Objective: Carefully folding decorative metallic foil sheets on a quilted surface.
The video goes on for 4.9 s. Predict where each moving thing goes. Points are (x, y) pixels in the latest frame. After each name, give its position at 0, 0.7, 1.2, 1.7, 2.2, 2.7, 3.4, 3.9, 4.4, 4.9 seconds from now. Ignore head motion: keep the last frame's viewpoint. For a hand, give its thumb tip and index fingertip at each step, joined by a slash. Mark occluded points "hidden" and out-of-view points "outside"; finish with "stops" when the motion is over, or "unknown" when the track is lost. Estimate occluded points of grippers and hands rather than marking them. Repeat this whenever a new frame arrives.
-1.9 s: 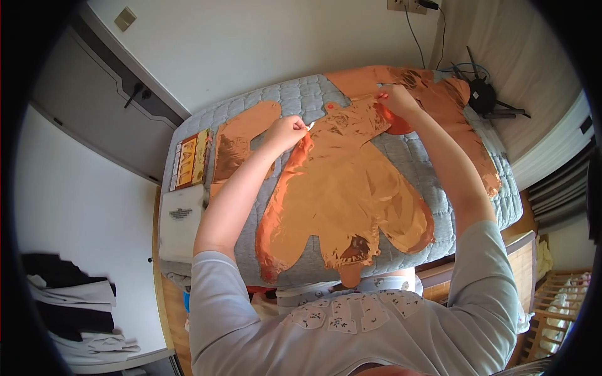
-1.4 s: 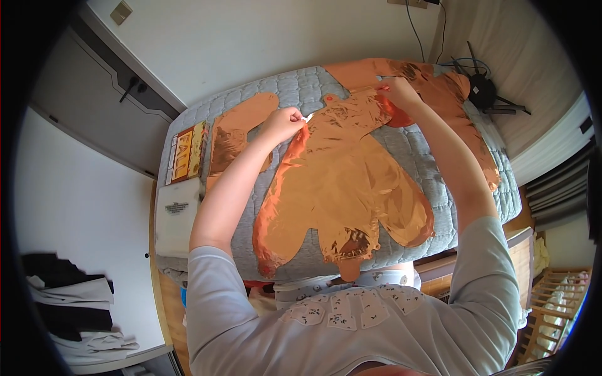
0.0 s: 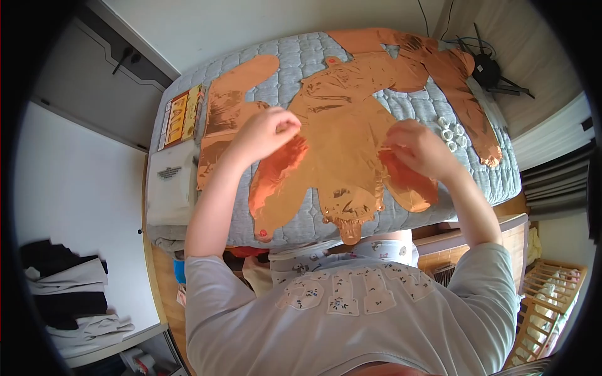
left hand: (294, 127)/(293, 122) (296, 166)/(310, 170) (294, 164)/(308, 165) (293, 166)/(289, 131) unknown
right hand: (397, 147)/(389, 140) (398, 163)/(389, 166) (403, 157)/(388, 157) (402, 149)/(390, 141) (400, 154)/(387, 146) (401, 150)/(387, 145) (400, 150)/(388, 143) (398, 153)/(388, 146) (398, 141)/(390, 137) (380, 64)/(396, 55)

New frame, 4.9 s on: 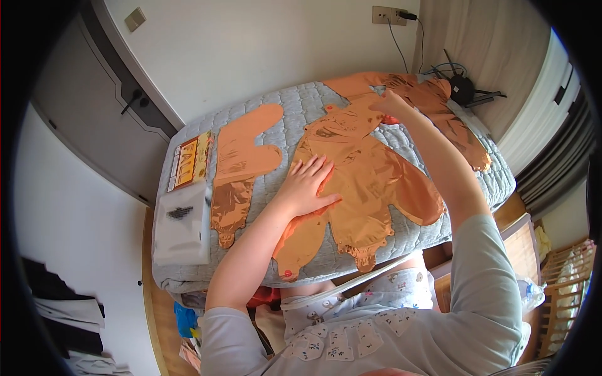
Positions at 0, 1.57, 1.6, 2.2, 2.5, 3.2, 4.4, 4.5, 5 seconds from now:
large copper foil letter balloon: (353, 178) (350, 178) (350, 178) (347, 179) (348, 180) (351, 179) (347, 179) (345, 178) (338, 176)
right hand: (370, 104)/(382, 95) (353, 97)/(369, 73) (350, 97)/(366, 71) (356, 114)/(357, 86) (364, 107)/(384, 91) (343, 101)/(351, 71) (390, 152)/(381, 154) (375, 153)/(364, 156) (359, 155)/(358, 133)

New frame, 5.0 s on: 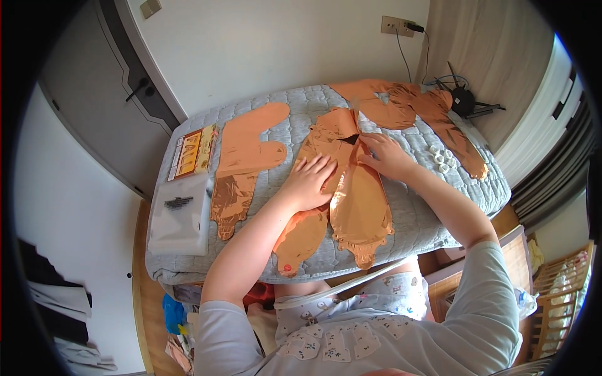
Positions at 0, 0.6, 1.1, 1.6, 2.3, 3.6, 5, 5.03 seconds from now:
large copper foil letter balloon: (340, 177) (340, 181) (337, 186) (333, 186) (327, 186) (340, 187) stops
left hand: (332, 195)/(333, 161) (327, 195)/(332, 162) (328, 196)/(330, 161) (306, 160)/(303, 133) (352, 130)/(347, 118) (367, 133)/(369, 133) (389, 247)/(394, 217) (388, 249)/(394, 220)
right hand: (362, 157)/(362, 137) (347, 172)/(350, 139) (341, 181)/(349, 141) unknown

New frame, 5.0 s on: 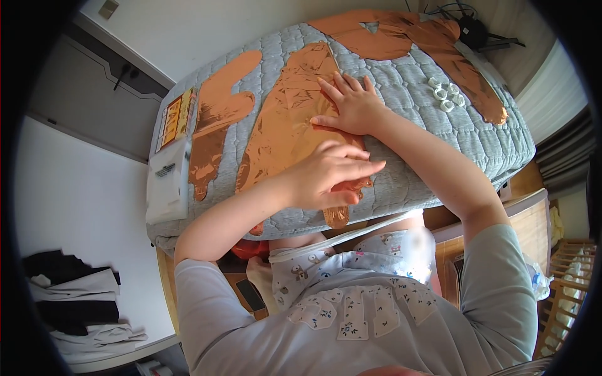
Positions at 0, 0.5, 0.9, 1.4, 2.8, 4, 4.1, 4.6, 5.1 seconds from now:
left hand: (359, 208)/(376, 169) (274, 185)/(287, 168) (291, 179)/(302, 170) (306, 165)/(317, 159) (307, 172)/(319, 171) (321, 176)/(321, 132) (319, 177)/(318, 128) (322, 179)/(316, 106) (319, 191)/(321, 109)

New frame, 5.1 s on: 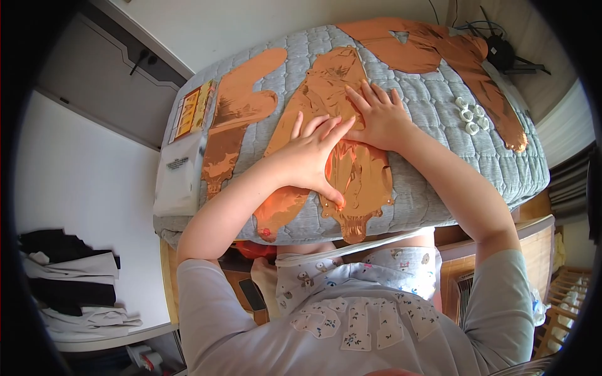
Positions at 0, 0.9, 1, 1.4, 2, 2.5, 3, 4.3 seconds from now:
large copper foil letter balloon: (329, 137) (330, 140) (330, 140) (328, 141) (338, 136) (346, 134) (348, 134) (356, 132)
left hand: (336, 202)/(347, 119) (272, 192)/(250, 166) (250, 197)/(233, 185) (261, 195)/(251, 192) (290, 156)/(295, 146) (315, 117)/(316, 107) (319, 139)/(317, 100) (339, 128)/(337, 111)
right hand: (342, 136)/(351, 87) (340, 139)/(353, 88) (339, 139)/(353, 88) (339, 139)/(353, 87) (339, 139)/(353, 87) (360, 121)/(350, 88) (357, 125)/(351, 88) (363, 117)/(362, 101)

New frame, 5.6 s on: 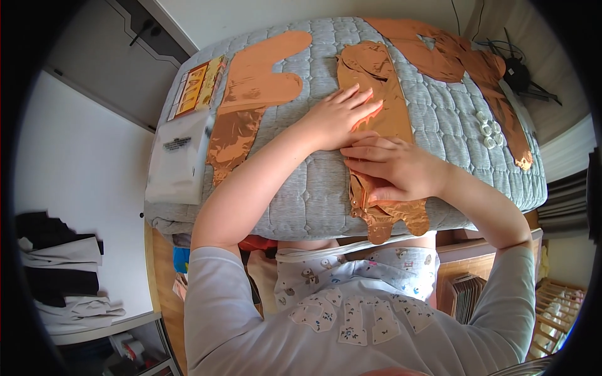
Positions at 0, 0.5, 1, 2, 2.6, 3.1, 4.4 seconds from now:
left hand: (372, 138)/(378, 102) (367, 109)/(371, 80) (338, 101)/(338, 69) (373, 130)/(382, 102) (380, 142)/(382, 103) (384, 141)/(388, 105) (384, 136)/(389, 104)
right hand: (372, 199)/(354, 164) (372, 214)/(346, 170) unknown

